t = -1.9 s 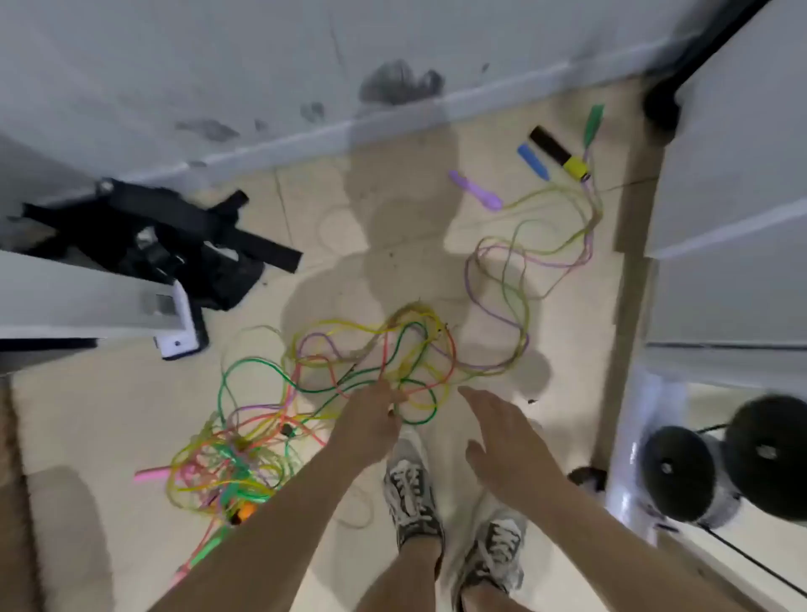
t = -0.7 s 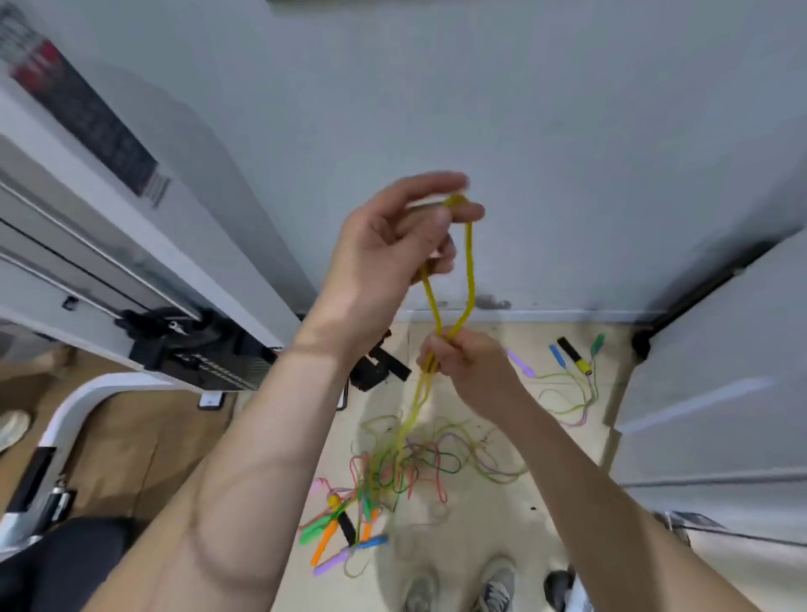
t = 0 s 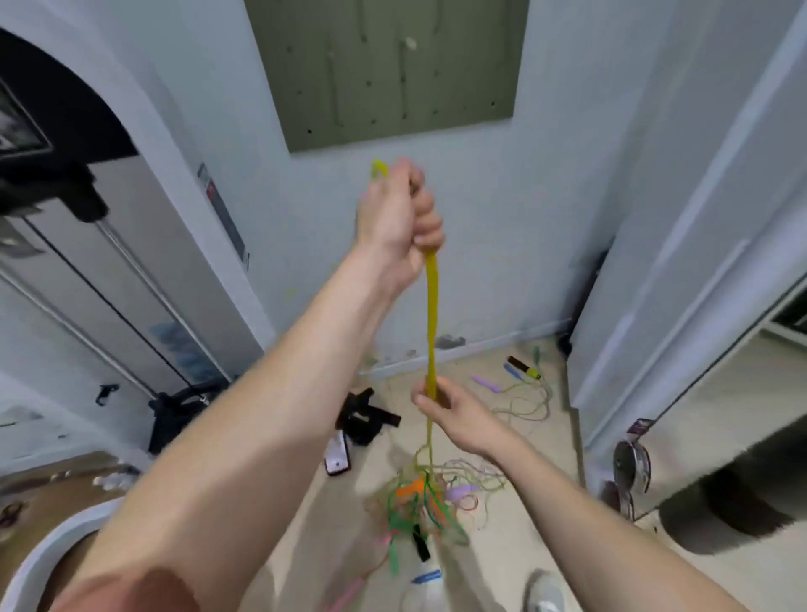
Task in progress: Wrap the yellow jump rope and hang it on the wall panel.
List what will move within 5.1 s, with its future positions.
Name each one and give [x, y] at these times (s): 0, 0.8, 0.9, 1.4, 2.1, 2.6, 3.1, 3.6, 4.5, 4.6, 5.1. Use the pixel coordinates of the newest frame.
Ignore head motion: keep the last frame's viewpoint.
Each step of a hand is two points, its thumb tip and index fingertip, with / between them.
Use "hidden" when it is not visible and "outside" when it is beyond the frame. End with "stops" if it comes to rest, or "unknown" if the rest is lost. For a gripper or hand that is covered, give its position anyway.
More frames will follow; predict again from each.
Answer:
yellow jump rope with orange handles: [431, 322] [505, 382] [508, 382] [477, 317] [371, 305] [399, 323] [463, 250] [506, 230] [491, 251] [488, 240] [486, 234]
green jump rope: [410, 511] [488, 463] [502, 470] [585, 367] [495, 350] [451, 424] stops
left hand: [410, 162]/[413, 186] [502, 282]/[519, 302] [511, 256]/[528, 276] [402, 195]/[417, 212] [374, 220]/[382, 229] [431, 212]/[443, 235] [449, 161]/[466, 163] [487, 150]/[505, 173] [513, 221]/[510, 216] [506, 205]/[505, 199] [499, 175]/[493, 187]
right hand: [419, 401]/[413, 402] [510, 353]/[488, 352] [505, 395]/[495, 380] [602, 368]/[593, 375] [499, 273]/[521, 259] [446, 253]/[433, 258] [474, 259]/[475, 262] [504, 187]/[491, 209] [497, 179]/[489, 202] [495, 179]/[479, 200] [481, 217]/[463, 233]

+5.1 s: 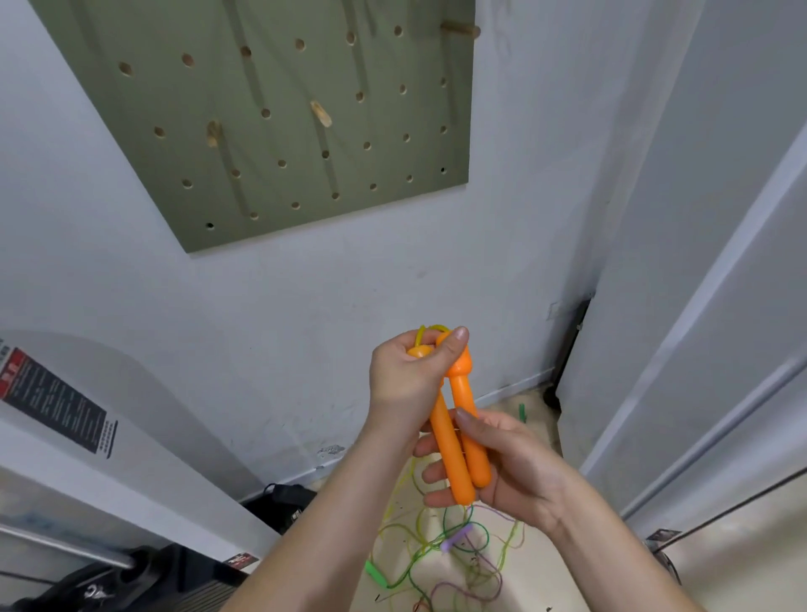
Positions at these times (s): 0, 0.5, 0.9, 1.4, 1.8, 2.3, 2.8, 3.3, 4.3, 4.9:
yellow jump rope with orange handles: [451, 410] [460, 379] [471, 372] [468, 382] [457, 415] [436, 466] [433, 403] [480, 315] [424, 386] [438, 319]
left hand: [462, 327]/[454, 345] [426, 286]/[456, 302] [444, 302]/[453, 341] [416, 478]/[437, 449] [448, 423]/[453, 415] [447, 429]/[438, 424] [452, 393]/[430, 422] [439, 395]/[442, 369] [408, 376]/[410, 376] [440, 378]/[452, 362]
right hand: [440, 418]/[415, 433] [460, 389]/[427, 396] [467, 381]/[456, 375] [470, 405]/[477, 416] [518, 424]/[495, 416] [516, 440]/[494, 441] [442, 422]/[444, 408] [482, 340]/[499, 343] [436, 319]/[485, 380] [478, 283]/[483, 333]

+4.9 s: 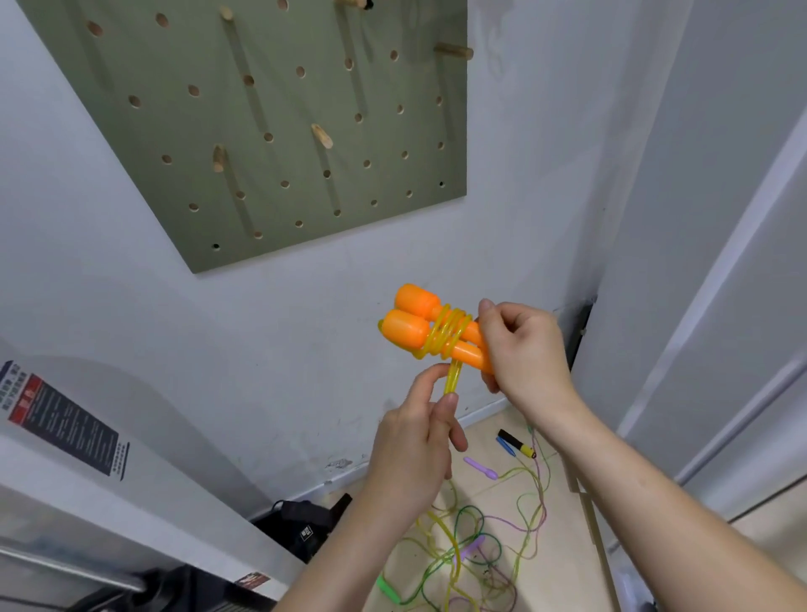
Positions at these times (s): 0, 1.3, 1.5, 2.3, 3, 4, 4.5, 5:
yellow jump rope with orange handles: [444, 332] [426, 379] [424, 341] [445, 403] [416, 346] [432, 399] [431, 373] [406, 361]
left hand: [448, 391]/[460, 374] [437, 374]/[437, 388] [436, 364]/[448, 383] [435, 365]/[431, 372] [442, 360]/[458, 368] [441, 340]/[445, 361] [456, 371]/[460, 402] [441, 381]/[458, 395]
right hand: [482, 296]/[489, 345] [461, 285]/[464, 341] [476, 271]/[472, 319] [444, 316]/[465, 351] [467, 269]/[462, 308] [452, 315]/[450, 340] [484, 307]/[471, 318] [444, 312]/[431, 363]

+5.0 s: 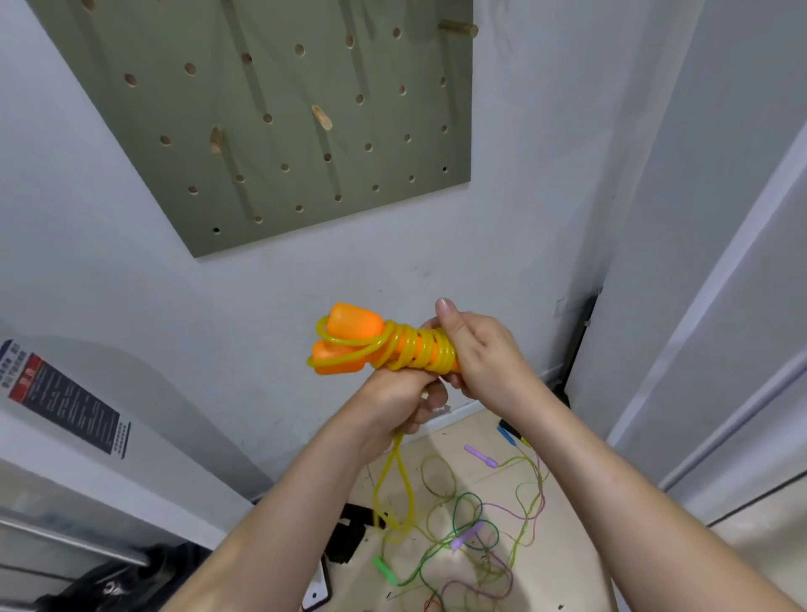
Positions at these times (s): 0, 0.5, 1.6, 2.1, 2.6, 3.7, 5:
yellow jump rope with orange handles: [401, 347] [418, 342] [426, 343] [423, 360] [440, 352] [454, 340] [454, 393]
left hand: [436, 367]/[453, 382] [415, 406]/[405, 398] [413, 363]/[430, 365] [423, 355]/[413, 395] [412, 390]/[409, 394] [438, 351]/[434, 344] [443, 341]/[441, 336]
right hand: [440, 298]/[426, 349] [463, 303]/[464, 342] [479, 298]/[454, 328] [422, 343]/[432, 330] [421, 372]/[438, 353] [446, 346]/[461, 289] [430, 407]/[451, 384]

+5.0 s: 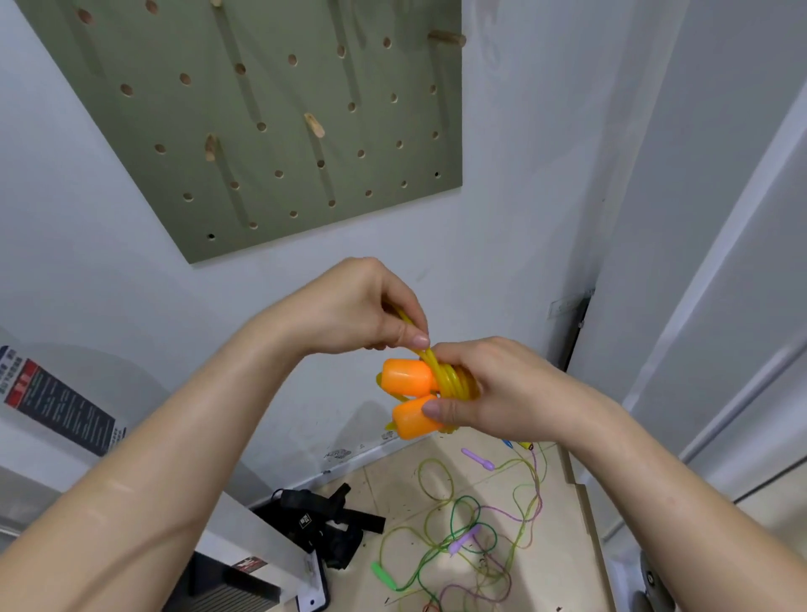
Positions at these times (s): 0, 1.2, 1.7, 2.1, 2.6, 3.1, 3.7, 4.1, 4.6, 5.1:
yellow jump rope with orange handles: [441, 391] [439, 353] [453, 364] [453, 362] [442, 365] [456, 397] [482, 420] [419, 422] [412, 448] [407, 394]
left hand: [430, 341]/[429, 336] [468, 337]/[419, 312] [441, 361]/[451, 330] [440, 322]/[433, 336] [443, 325]/[408, 340] [429, 341]/[433, 331] [433, 413]/[413, 413] [390, 411]/[383, 407] [379, 410]/[339, 418] [400, 360]/[375, 376]
right hand: [419, 405]/[440, 383] [461, 295]/[431, 326] [457, 312]/[429, 322] [460, 313]/[428, 326] [443, 326]/[422, 326] [433, 363]/[422, 359] [456, 383]/[433, 361] [392, 370]/[375, 380] [388, 391]/[375, 363] [374, 403]/[383, 379]

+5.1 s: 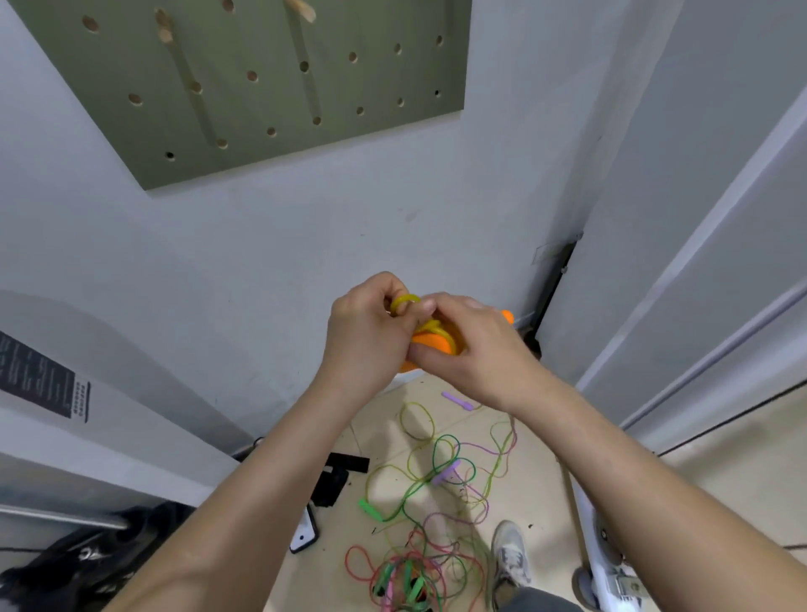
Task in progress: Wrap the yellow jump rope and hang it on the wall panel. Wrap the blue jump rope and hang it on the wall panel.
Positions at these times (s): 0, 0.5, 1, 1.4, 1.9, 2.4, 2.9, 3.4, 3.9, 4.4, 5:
yellow jump rope with orange handles: [439, 334] [466, 253] [427, 194] [405, 50] outside outside outside outside hidden hidden hidden
left hand: [429, 297]/[403, 315] [441, 220]/[435, 227] [395, 148]/[398, 147] outside outside outside outside outside [405, 266]/[423, 262] outside/[386, 592] outside
right hand: [404, 345]/[408, 319] [449, 221]/[439, 240] [400, 164]/[402, 175] [382, 5]/[380, 19] outside outside outside outside [455, 256]/[440, 251] [453, 573]/[428, 540] outside

